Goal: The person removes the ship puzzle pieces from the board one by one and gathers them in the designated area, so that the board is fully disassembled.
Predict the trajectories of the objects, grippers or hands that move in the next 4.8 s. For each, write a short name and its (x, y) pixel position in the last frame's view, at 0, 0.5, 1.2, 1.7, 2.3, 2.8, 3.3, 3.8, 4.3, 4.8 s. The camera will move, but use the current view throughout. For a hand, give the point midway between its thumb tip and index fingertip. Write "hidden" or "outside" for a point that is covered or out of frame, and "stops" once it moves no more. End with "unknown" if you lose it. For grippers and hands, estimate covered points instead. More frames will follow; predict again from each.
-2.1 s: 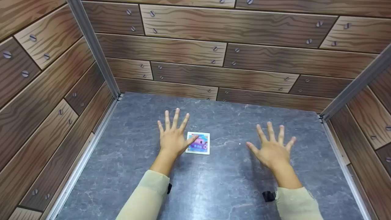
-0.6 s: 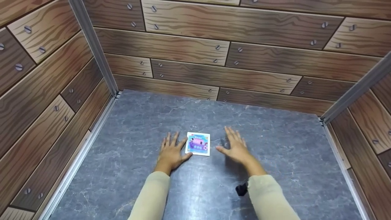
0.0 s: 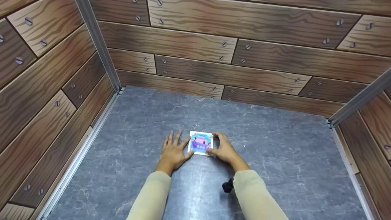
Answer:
right hand: (215, 144) (212, 146) (212, 146) (211, 146) (208, 143) (207, 142) (207, 142) (211, 143) stops

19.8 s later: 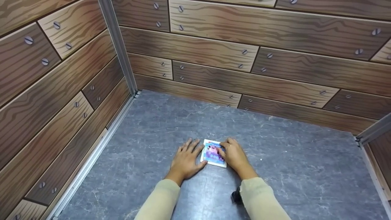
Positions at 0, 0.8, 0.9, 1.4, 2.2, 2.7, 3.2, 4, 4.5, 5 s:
blue and pink puzzle piece: (215, 145) (215, 146) (216, 146) (217, 147) (215, 148) (218, 147) (225, 149) (261, 157) stops
right hand: (224, 148) (224, 149) (224, 150) (225, 150) (225, 152) (227, 151) (236, 153) (270, 159) (274, 161) (273, 160)

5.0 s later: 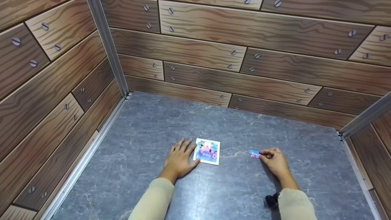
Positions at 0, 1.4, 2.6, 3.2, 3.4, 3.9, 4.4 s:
right hand: (264, 156) (223, 144) (209, 147) stops

